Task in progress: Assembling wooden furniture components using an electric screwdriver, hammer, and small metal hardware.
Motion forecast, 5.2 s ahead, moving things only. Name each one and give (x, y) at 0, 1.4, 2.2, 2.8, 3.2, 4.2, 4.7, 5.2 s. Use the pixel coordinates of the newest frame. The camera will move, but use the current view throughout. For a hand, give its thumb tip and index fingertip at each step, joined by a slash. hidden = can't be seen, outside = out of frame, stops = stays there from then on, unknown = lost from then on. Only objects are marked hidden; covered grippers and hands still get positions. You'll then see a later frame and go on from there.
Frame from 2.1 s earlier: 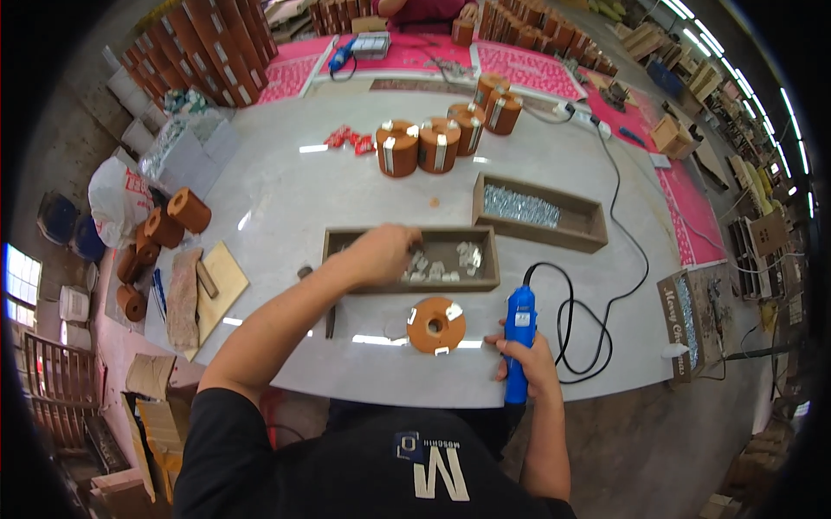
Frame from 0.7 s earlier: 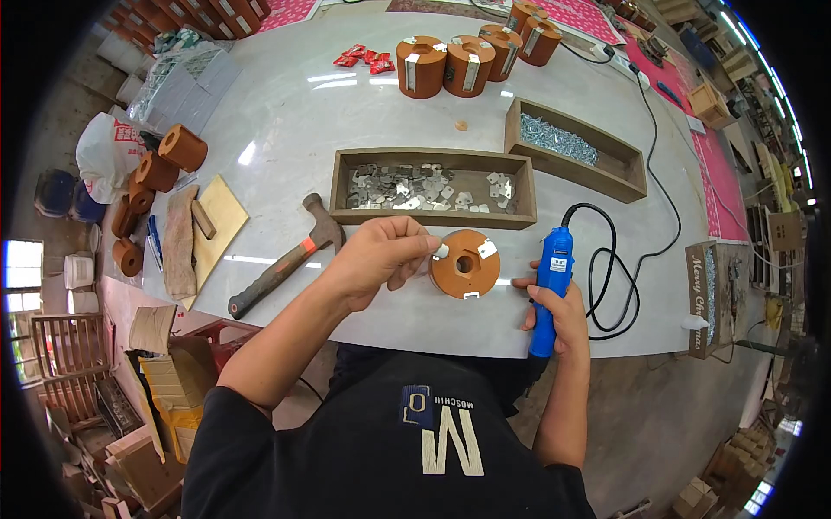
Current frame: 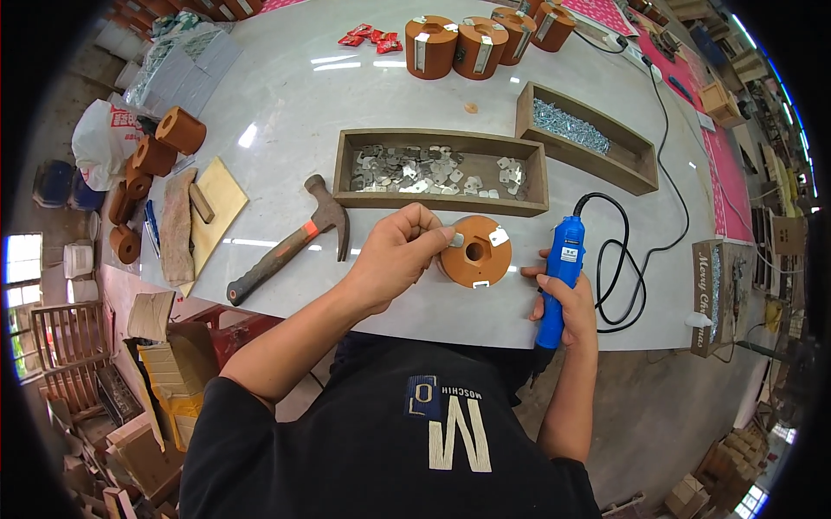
blue electric screwdriver: (561, 279) (561, 278) (636, 105) (706, 229) (660, 292) (634, 303) (652, 285) (654, 245)
left hand: (450, 229)/(438, 240) (453, 227)/(440, 221) (444, 279)/(472, 203) (485, 200)/(524, 220) (482, 310)/(491, 310) (474, 327)/(468, 321) (485, 312)/(474, 306) (487, 276)/(475, 268)
right hand: (543, 277)/(543, 256) (544, 277)/(544, 255) (625, 81)/(643, 82) (767, 223)/(766, 184) (708, 272)/(713, 231) (684, 283)/(691, 220) (716, 271)/(719, 203) (713, 213)/(706, 145)

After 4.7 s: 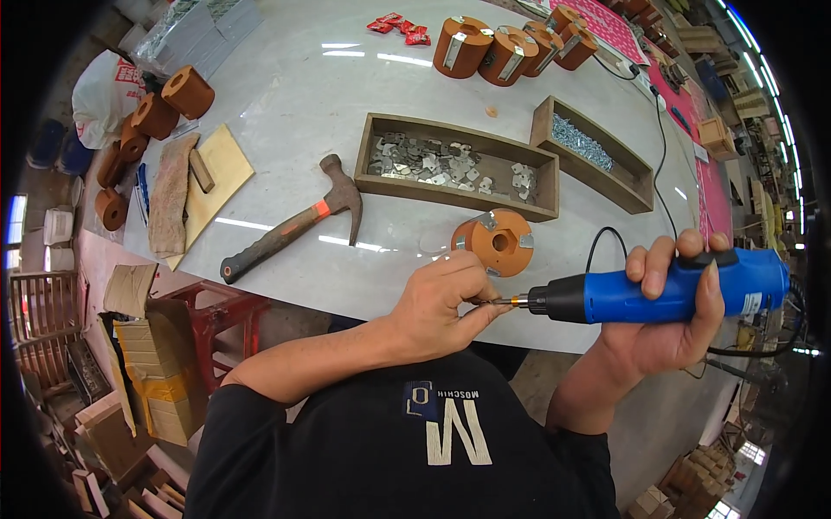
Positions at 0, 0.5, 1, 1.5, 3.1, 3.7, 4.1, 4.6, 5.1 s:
blue electric screwdriver: (662, 291) (671, 257) (677, 250) (666, 212) (661, 190) (649, 184) (637, 180) (715, 171) (659, 151)
left hand: (500, 307)/(491, 301) (503, 273)/(496, 264) (489, 233)/(486, 212) (493, 213)/(476, 217) (502, 233)/(496, 222) (499, 236)/(497, 220) (502, 236)/(497, 217) (483, 282)/(478, 215) (466, 255)/(511, 197)
right hand: (715, 284)/(722, 230) (720, 237)/(720, 184) (704, 232)/(725, 176) (668, 174)/(685, 139) (626, 149)/(655, 114) (594, 148)/(624, 117) (575, 152)/(604, 113) (712, 134)/(721, 134) (661, 124)/(673, 131)

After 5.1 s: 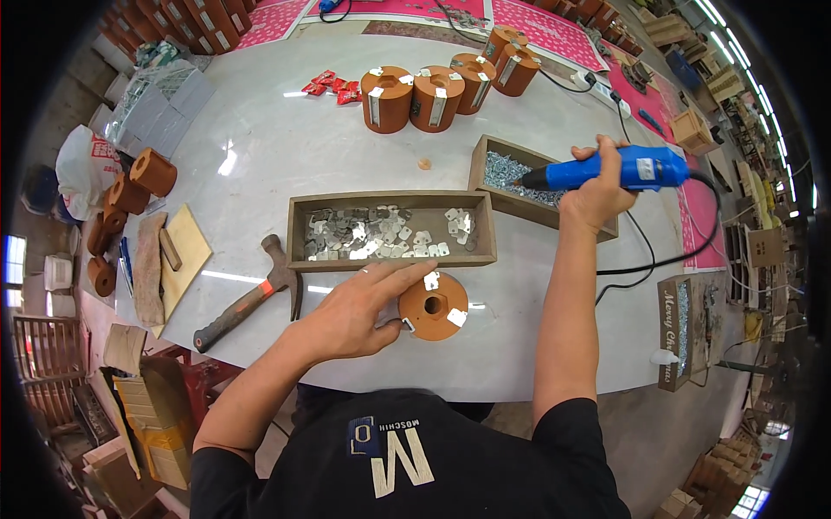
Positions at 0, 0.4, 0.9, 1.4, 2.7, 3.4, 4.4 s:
blue electric screwdriver: (608, 171) (670, 244) (621, 335) (621, 351) (598, 368) (601, 382) (584, 358)
left hand: (394, 325)/(431, 263) (385, 236)/(392, 214) (417, 240)/(417, 221) (407, 235)/(402, 224) (418, 363)/(414, 380) (419, 382)/(419, 380) (417, 373)/(414, 381)
right hand: (605, 140)/(623, 143) (718, 229)/(711, 221) (652, 318)/(662, 305) (650, 335)/(662, 319) (643, 353)/(652, 310) (655, 371)/(667, 324) (642, 338)/(651, 294)

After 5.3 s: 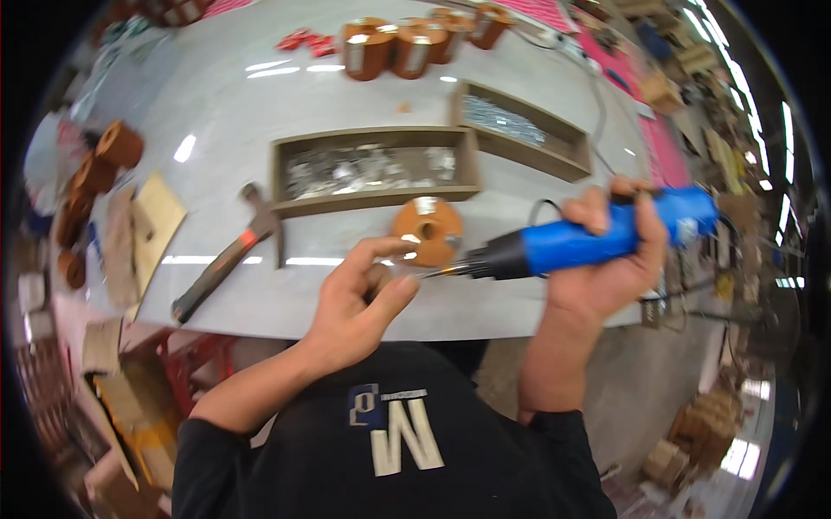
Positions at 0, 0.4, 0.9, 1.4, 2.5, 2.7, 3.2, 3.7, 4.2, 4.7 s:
blue electric screwdriver: (597, 237) (606, 227) (590, 222) (574, 215) (584, 218) (592, 216) (561, 184) (531, 158) (527, 177) (589, 205)
brown wooden cylinder with metal strips: (426, 231) (426, 231) (426, 231) (426, 231) (426, 231) (426, 231) (417, 234) stops
small metal plate: (393, 269) (407, 246) (407, 248) (408, 249) (405, 246) (410, 246) hidden hidden hidden (407, 248)
left hand: (403, 282)/(403, 252) (398, 246)/(393, 264) (406, 247)/(402, 264) (406, 245)/(399, 262) (403, 252)/(392, 239) (419, 250)/(416, 231) (423, 248)/(417, 238) (420, 248)/(416, 238) (419, 257)/(417, 243) (429, 276)/(402, 204)
right hand: (647, 206)/(645, 182) (648, 205)/(655, 166) (633, 199)/(637, 159) (613, 186)/(615, 157) (603, 187)/(613, 150) (600, 188)/(612, 145) (491, 171)/(527, 123) (444, 164)/(483, 119) (423, 184)/(471, 129) (558, 181)/(582, 115)

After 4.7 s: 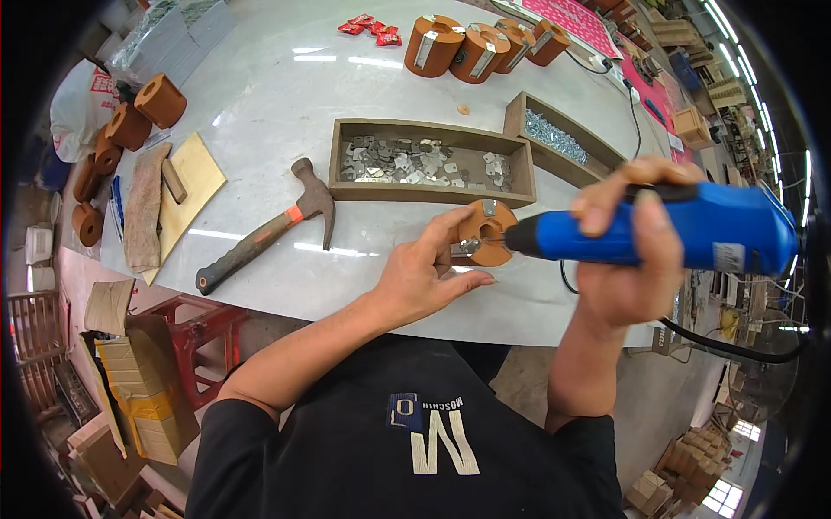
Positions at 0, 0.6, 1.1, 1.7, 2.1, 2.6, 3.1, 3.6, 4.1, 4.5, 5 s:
blue electric screwdriver: (652, 232) (633, 315) (568, 253) (565, 278) (569, 278) (574, 283) stops
brown wooden cylinder with metal strips: (483, 234) (484, 237) (440, 74) (427, 61) (467, 37) (461, 35) stops
red wrapped candy: hidden hidden hidden hidden hidden hidden (344, 26) (431, 46) (469, 224) (445, 250) (457, 282)
left hand: (484, 277)/(469, 203) (479, 279)/(456, 204) (449, 125)/(401, 74) (434, 92)/(405, 62) (441, 53)/(419, 24) (365, 46)/(365, 31) (348, 40)/(341, 35) (356, 21)/(341, 27) (458, 222)/(455, 204) (447, 263)/(442, 253) (455, 289)/(450, 271)
right hand: (649, 209)/(670, 159) (619, 300)/(633, 294) (559, 262)/(579, 251) (517, 267)/(544, 242) (513, 269)/(522, 266) (490, 257)/(477, 284) (748, 476)/(761, 465) (734, 475)/(754, 460) (493, 237)/(496, 231) (469, 259)/(470, 254) (476, 286)/(479, 273)

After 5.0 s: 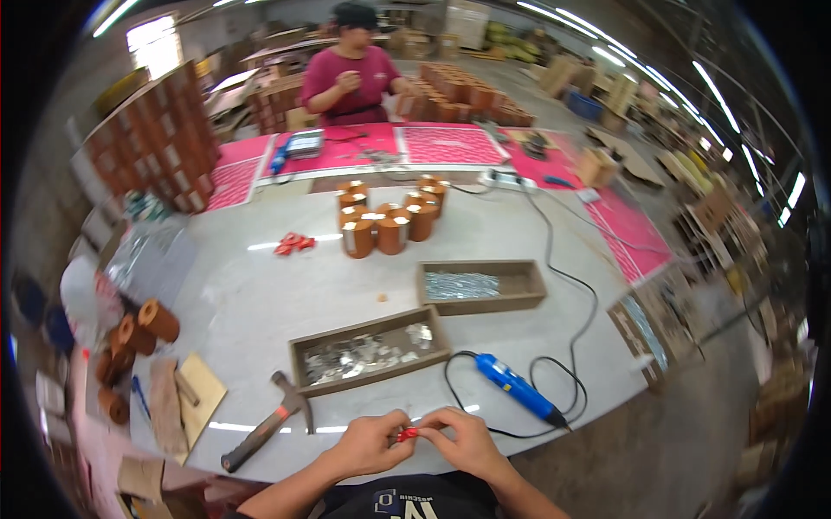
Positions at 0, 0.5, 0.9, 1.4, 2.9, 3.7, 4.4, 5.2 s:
red wrapped candy: (406, 433) (409, 446) (411, 437) (409, 436) (409, 417) (411, 384) (416, 392) hidden
left hand: (407, 438)/(400, 427) (408, 460)/(405, 447) (415, 450)/(408, 437) (405, 432)/(404, 431) (396, 401)/(409, 412) (395, 380)/(392, 379) (377, 400)/(382, 403) outside
right hand: (421, 431)/(421, 420) (421, 440)/(422, 433) (422, 434)/(423, 427) (416, 429)/(417, 424) (417, 417)/(421, 418) (403, 389)/(408, 371) (445, 393)/(449, 387) outside

